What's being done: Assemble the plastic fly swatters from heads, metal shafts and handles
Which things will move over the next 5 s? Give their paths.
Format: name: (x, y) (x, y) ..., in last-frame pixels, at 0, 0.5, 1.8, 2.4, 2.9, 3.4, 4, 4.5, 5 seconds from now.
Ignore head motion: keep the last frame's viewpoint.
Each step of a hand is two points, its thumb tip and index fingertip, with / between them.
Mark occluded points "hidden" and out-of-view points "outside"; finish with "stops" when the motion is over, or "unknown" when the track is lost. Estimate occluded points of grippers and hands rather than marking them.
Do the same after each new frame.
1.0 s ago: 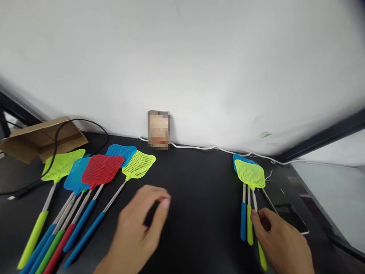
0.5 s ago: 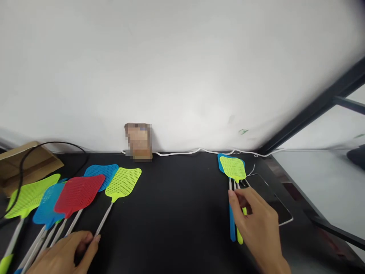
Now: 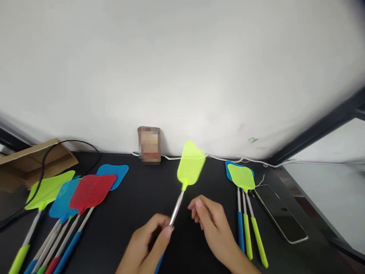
lime swatter head: (168, 160) (184, 150) (182, 164) (182, 164) (182, 167) (194, 167) (199, 172) (204, 178) (239, 161)
telescopic metal shaft: (165, 197) (190, 187) (189, 203) (187, 205) (185, 218) (176, 220) (176, 228) (175, 230) (175, 240)
blue swatter handle: (160, 236) (193, 222) hidden (193, 243) (206, 235) (222, 226) (204, 201) (207, 214) (222, 197)
right hand: (197, 200)/(191, 213) (191, 208)/(191, 214) unknown

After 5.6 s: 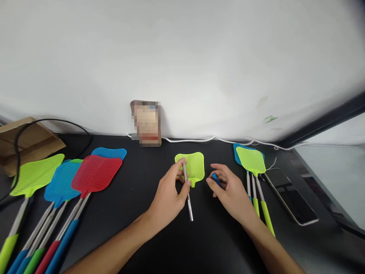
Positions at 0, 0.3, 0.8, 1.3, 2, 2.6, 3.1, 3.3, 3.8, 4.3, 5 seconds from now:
telescopic metal shaft: (188, 190) (184, 198) (180, 205) (184, 205) (183, 204) (183, 204) (183, 204) (183, 204) (174, 208) (174, 207) (164, 167)
blue swatter handle: (216, 180) (205, 179) (200, 194) (199, 187) (188, 194) (188, 194) (188, 194) (188, 194) (193, 192) (199, 187) (206, 181)
left hand: (189, 181)/(187, 159) (189, 184)/(193, 170) (181, 192)/(192, 186) (187, 186)/(185, 191) (153, 151)/(162, 151) (152, 153)/(166, 153) (178, 175)/(167, 190) (181, 182)/(172, 193) (177, 188)/(172, 194) (178, 189)/(173, 195) (160, 158)/(164, 163)
right hand: (208, 178)/(210, 166) (208, 182)/(208, 165) (206, 184)/(203, 175) (203, 193)/(199, 182) (229, 164)/(223, 158) (224, 166)/(218, 159) (203, 186)/(200, 185) (193, 194)/(197, 200) (193, 196)/(196, 197) (199, 189)/(202, 191) (207, 187)/(206, 185)

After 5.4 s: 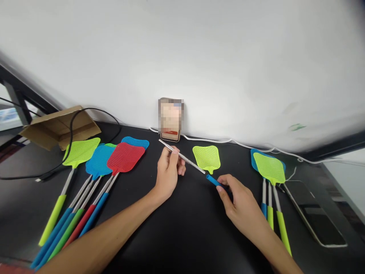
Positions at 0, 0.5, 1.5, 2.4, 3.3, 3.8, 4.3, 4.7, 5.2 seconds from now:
telescopic metal shaft: (182, 157) (186, 159) (193, 162) (197, 166) (195, 168) (198, 172) (212, 187) (213, 191) (232, 186)
blue swatter handle: (216, 183) (217, 183) (220, 187) (221, 189) (215, 199) (202, 208) (175, 214) stops
left hand: (178, 149)/(178, 154) (180, 151)/(181, 155) (188, 153)/(191, 158) (199, 164)/(199, 167) (201, 168)/(200, 173) (202, 167)/(202, 180) (215, 184)/(216, 197) (216, 185)/(216, 203) (217, 189)/(218, 206)
right hand: (220, 187)/(217, 185) (220, 186)/(218, 185) (217, 190)/(218, 180) (218, 189)/(216, 185) (212, 190)/(210, 196) (209, 195)/(206, 197) (224, 182)/(217, 180) (221, 184)/(217, 189) (264, 168)/(260, 173)

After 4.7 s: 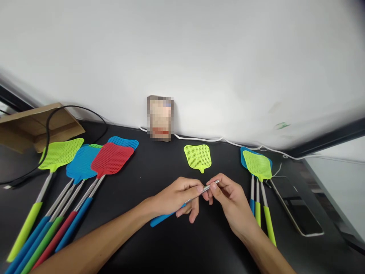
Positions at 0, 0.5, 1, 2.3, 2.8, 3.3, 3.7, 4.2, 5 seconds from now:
telescopic metal shaft: (202, 190) (221, 185) (223, 184) (211, 188) (238, 187) (231, 184) (206, 188) (200, 187) (179, 173)
blue swatter handle: (164, 217) (163, 217) (161, 216) (161, 218) (162, 219) (159, 218) (158, 219) (157, 218) (164, 209)
left hand: (205, 185)/(206, 202) (207, 188)/(208, 205) (207, 190)/(207, 205) (206, 188)/(206, 204) (210, 195)/(210, 213) (208, 192)/(207, 209) (205, 188)/(206, 203) (203, 185)/(205, 200) (184, 164)/(190, 171)
right hand: (210, 184)/(207, 188) (251, 166)/(248, 171) (259, 163)/(254, 166) (222, 179)/(218, 185) (288, 165)/(286, 168) (262, 166)/(260, 169) (222, 177)/(218, 179) (210, 183)/(204, 186) (194, 157)/(205, 150)

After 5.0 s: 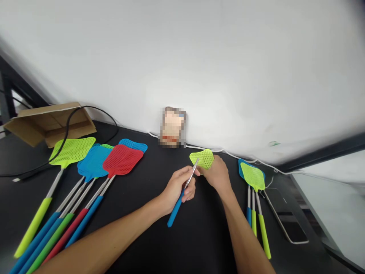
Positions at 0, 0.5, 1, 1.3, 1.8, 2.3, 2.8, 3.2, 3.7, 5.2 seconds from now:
lime swatter head: (202, 158) (235, 164) (234, 162) (233, 162) (231, 163) (231, 163) (230, 164) (228, 167) (224, 158) (235, 178)
telescopic metal shaft: (190, 177) (201, 186) (206, 186) (207, 186) (206, 188) (207, 188) (204, 188) (202, 188) (198, 184) (206, 200)
blue swatter handle: (176, 209) (178, 212) (187, 209) (186, 210) (185, 211) (185, 211) (184, 209) (182, 209) (183, 206) (180, 226)
left hand: (195, 169)/(200, 176) (205, 181)/(212, 181) (207, 185)/(212, 184) (209, 186)/(213, 184) (209, 186)/(214, 185) (208, 186)/(214, 185) (207, 184)/(215, 186) (207, 184)/(212, 186) (202, 176)/(211, 183) (213, 193)/(220, 207)
right hand: (199, 164)/(208, 159) (233, 174)/(232, 174) (233, 173)/(227, 182) (231, 173)/(227, 181) (229, 174)/(224, 183) (230, 174)/(224, 182) (226, 176)/(223, 185) (223, 179)/(223, 192) (233, 180)/(216, 184) (219, 184)/(222, 195)

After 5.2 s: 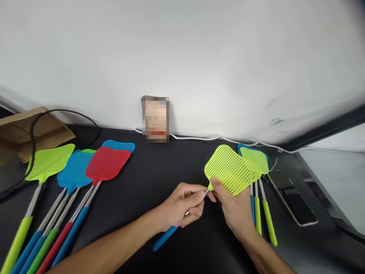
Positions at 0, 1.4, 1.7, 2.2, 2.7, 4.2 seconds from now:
lime swatter head: (230, 170) (245, 156) stops
telescopic metal shaft: (197, 200) (256, 192) (255, 184) (255, 187) stops
blue swatter handle: (166, 237) hidden hidden (260, 210) stops
red fly swatter: (92, 187) (92, 187) (92, 187) (92, 187) (92, 187) (204, 154)
left hand: (206, 191)/(216, 204) (210, 194)/(216, 200) (214, 205)/(218, 208) (185, 220)/(190, 213) (85, 223)/(81, 213) (208, 165)/(209, 167)
right hand: (213, 178)/(218, 189) (255, 216)/(254, 227) (259, 197)/(262, 211) (208, 163)/(207, 171) (195, 170)/(195, 170) (205, 172)/(199, 170)

